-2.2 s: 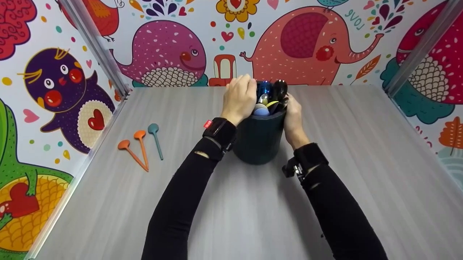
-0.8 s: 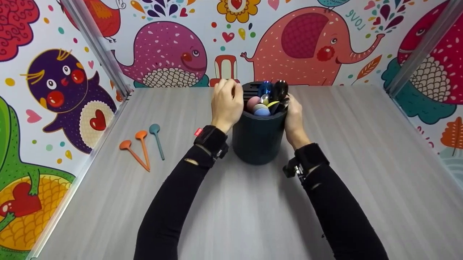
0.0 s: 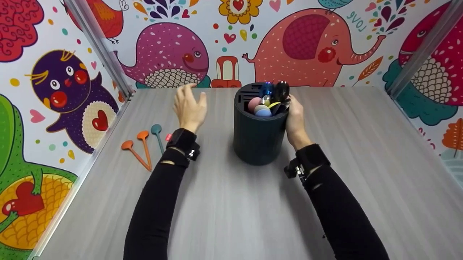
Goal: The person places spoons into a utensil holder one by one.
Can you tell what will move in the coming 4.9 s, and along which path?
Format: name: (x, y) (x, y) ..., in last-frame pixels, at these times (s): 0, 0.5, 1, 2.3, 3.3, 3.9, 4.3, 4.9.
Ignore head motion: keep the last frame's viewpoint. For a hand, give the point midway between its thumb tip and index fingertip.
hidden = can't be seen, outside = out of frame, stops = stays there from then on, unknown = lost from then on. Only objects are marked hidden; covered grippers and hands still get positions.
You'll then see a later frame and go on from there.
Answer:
teal spoon: (159, 140) (159, 140) hidden hidden hidden hidden hidden (211, 113)
left hand: (199, 92) (175, 100) (166, 114) (175, 139) (202, 126) (208, 114) (209, 96) (211, 64)

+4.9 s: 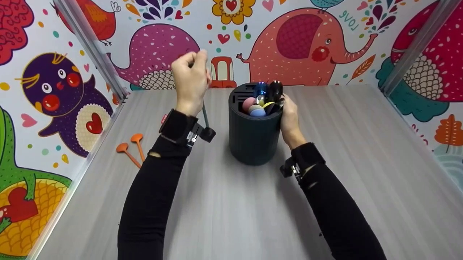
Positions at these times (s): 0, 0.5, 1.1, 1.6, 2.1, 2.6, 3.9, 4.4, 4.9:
teal spoon: (205, 113) (218, 96) (236, 89) hidden hidden hidden hidden hidden (241, 103)
left hand: (204, 64) (215, 46) (232, 45) (244, 69) (246, 83) (250, 95) (250, 100) (250, 101) (240, 102)

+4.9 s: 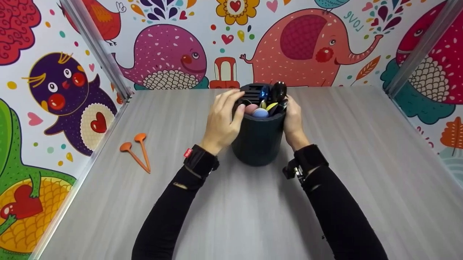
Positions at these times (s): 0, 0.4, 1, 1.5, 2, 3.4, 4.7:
orange spoon: (144, 150) (144, 150) (144, 150) hidden hidden hidden (186, 132)
left hand: (243, 102) (213, 96) (155, 99) (148, 119) (152, 138) (164, 125) (182, 97)

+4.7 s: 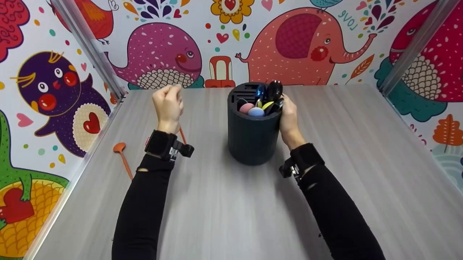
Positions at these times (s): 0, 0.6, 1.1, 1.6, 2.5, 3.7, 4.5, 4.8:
orange spoon: (181, 131) (195, 116) (208, 93) (226, 87) hidden hidden hidden hidden
left hand: (177, 96) (187, 79) (196, 58) (212, 48) (238, 73) (243, 95) (244, 88) (246, 94)

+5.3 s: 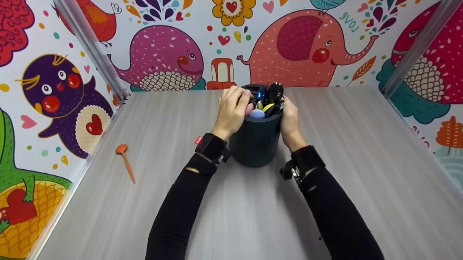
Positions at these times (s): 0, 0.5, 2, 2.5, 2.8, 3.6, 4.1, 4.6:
left hand: (250, 99) (247, 94) (190, 89) (154, 102) (141, 110) (131, 141) (135, 148) (134, 149)

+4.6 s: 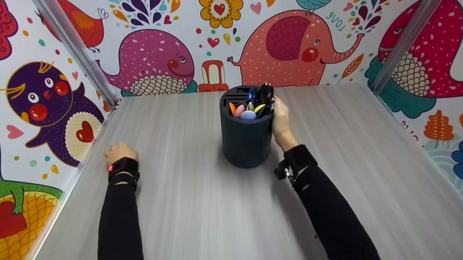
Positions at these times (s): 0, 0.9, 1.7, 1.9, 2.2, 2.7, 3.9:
orange spoon: hidden hidden hidden hidden hidden (175, 132) (210, 90)
left hand: (126, 155) (146, 148) (174, 134) (180, 130) (186, 124) (171, 99) (190, 59)

